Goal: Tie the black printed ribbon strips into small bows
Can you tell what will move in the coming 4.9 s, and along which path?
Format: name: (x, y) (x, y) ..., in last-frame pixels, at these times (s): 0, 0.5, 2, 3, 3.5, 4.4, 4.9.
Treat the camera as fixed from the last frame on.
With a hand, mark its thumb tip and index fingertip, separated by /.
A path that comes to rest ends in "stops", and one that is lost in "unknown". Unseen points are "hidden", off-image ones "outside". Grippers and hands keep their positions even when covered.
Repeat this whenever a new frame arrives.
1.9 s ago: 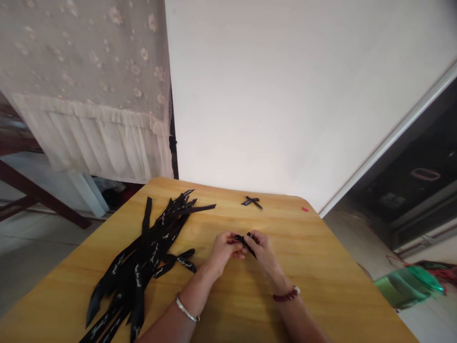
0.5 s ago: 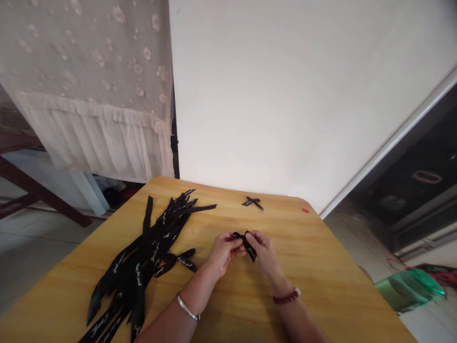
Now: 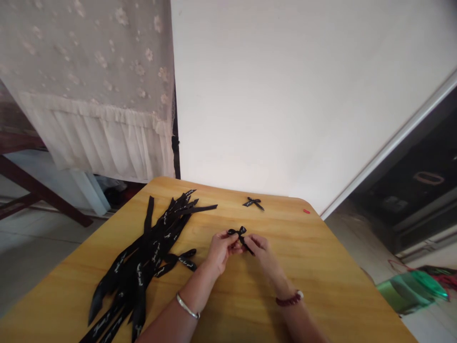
right hand: (243, 237)/(244, 247) (249, 239)/(246, 236) (248, 235)/(250, 244) (254, 229)/(245, 234) (248, 233)/(250, 243) stops

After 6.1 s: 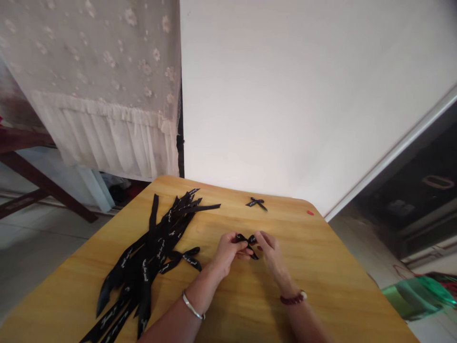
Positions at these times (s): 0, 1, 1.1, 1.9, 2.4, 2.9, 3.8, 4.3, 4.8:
black printed ribbon bow: (248, 241) (249, 240) (249, 241) (252, 236) (245, 237) (248, 239) (245, 236) (241, 234) (247, 241)
left hand: (250, 242)/(247, 242) (248, 239)/(244, 236) (246, 236)/(244, 238) (249, 239)/(251, 234) (246, 236)/(246, 236) (249, 240)/(244, 241) (248, 238)/(244, 239) (244, 236)/(241, 234) (248, 242)/(244, 239)
right hand: (256, 233)/(254, 244) (250, 238)/(254, 244) (250, 238)/(253, 245) (252, 236)/(253, 238) (262, 233)/(255, 232) (248, 239)/(251, 243) (248, 239)/(247, 238) (249, 240)/(249, 237) (253, 234)/(253, 245)

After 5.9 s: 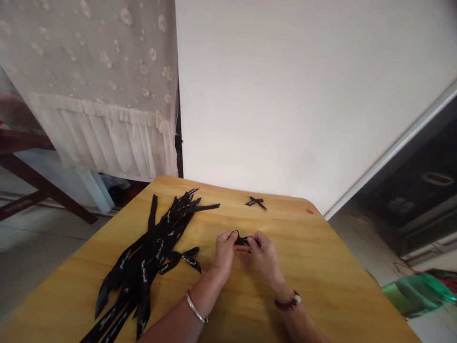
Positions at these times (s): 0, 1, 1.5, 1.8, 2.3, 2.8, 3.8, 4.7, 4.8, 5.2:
black printed ribbon bow: (242, 241) (252, 254) (248, 238) (246, 239) (249, 239) (247, 240) (245, 243) (248, 242) stops
left hand: (239, 229)/(240, 238) (256, 246)/(257, 251) (251, 244)/(249, 238) (248, 239)/(243, 240) (244, 234)/(242, 235) (244, 240)/(243, 241) (242, 230)/(243, 239) (249, 240)/(244, 242) (249, 240)/(244, 242) (241, 228)/(242, 233)
right hand: (250, 237)/(251, 245) (247, 240)/(251, 248) (263, 227)/(253, 232) (254, 231)/(250, 241) (251, 237)/(254, 244) (252, 232)/(251, 243) (249, 236)/(250, 245) (252, 233)/(255, 247) (255, 231)/(253, 243) (251, 235)/(252, 244)

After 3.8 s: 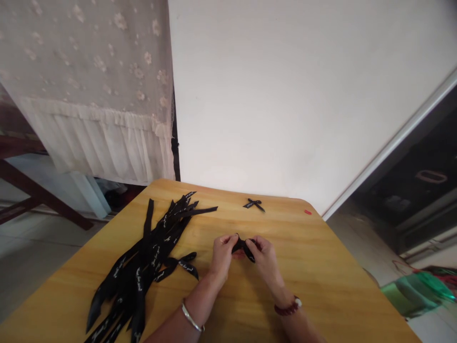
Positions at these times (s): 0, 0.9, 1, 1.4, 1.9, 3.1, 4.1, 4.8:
left hand: (240, 234)/(241, 243) (247, 244)/(242, 246) (247, 243)/(242, 246) (238, 231)/(240, 237) (241, 236)/(240, 245) (245, 243)/(239, 244) (237, 251)/(235, 245) (245, 257)/(243, 256)
right hand: (247, 239)/(248, 249) (250, 236)/(253, 250) (252, 234)/(251, 246) (249, 239)/(250, 247) (244, 243)/(247, 251) (262, 237)/(251, 241) (251, 249)/(253, 262) (250, 246)/(249, 255)

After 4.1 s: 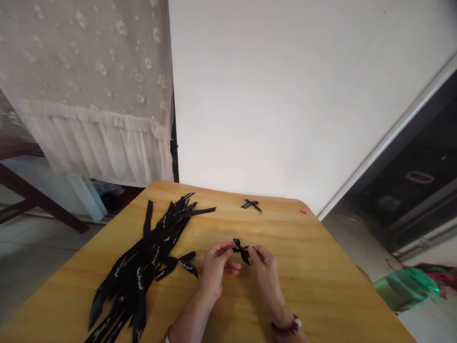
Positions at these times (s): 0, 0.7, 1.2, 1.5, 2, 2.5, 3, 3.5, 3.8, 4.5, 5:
black printed ribbon bow: (241, 250) (240, 254) (243, 260) (242, 260) (242, 260) (243, 256) (240, 250) (243, 249) (241, 251) (237, 248) (234, 246)
left hand: (236, 249)/(234, 244) (243, 255)/(241, 254) (248, 261)/(247, 259) (248, 261)/(246, 261) (248, 261)/(244, 264) (246, 259)/(245, 258) (242, 253)/(236, 253) (241, 251)/(239, 247) (242, 253)/(240, 253) (238, 248)/(234, 252) (237, 249)/(235, 247)
right hand: (249, 247)/(251, 259) (248, 244)/(247, 253) (242, 248)/(246, 260) (241, 251)/(245, 258) (240, 254)/(245, 259) (250, 242)/(245, 250) (243, 250)/(245, 256) (244, 250)/(245, 254) (242, 252)/(243, 254) (241, 255)/(241, 249) (242, 255)/(240, 251)

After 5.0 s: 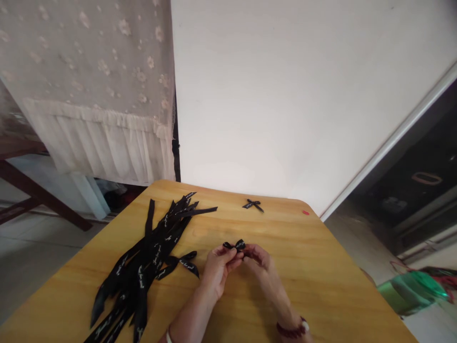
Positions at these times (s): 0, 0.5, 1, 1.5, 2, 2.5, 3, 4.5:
black printed ribbon bow: (235, 246) (240, 251) (240, 253) (240, 253) (243, 263) (242, 266) (243, 255) (244, 255)
left hand: (239, 249)/(237, 247) (244, 254)/(239, 251) (244, 255)/(239, 252) (243, 255)/(241, 255) (252, 262)/(255, 266) (249, 267)/(252, 270) (245, 254)/(240, 254) (241, 247)/(236, 255)
right hand: (243, 255)/(242, 251) (251, 245)/(245, 254) (247, 249)/(250, 261) (247, 250)/(249, 257) (242, 255)/(243, 258) (239, 257)/(240, 262) (255, 244)/(248, 256) (246, 255)/(247, 259)

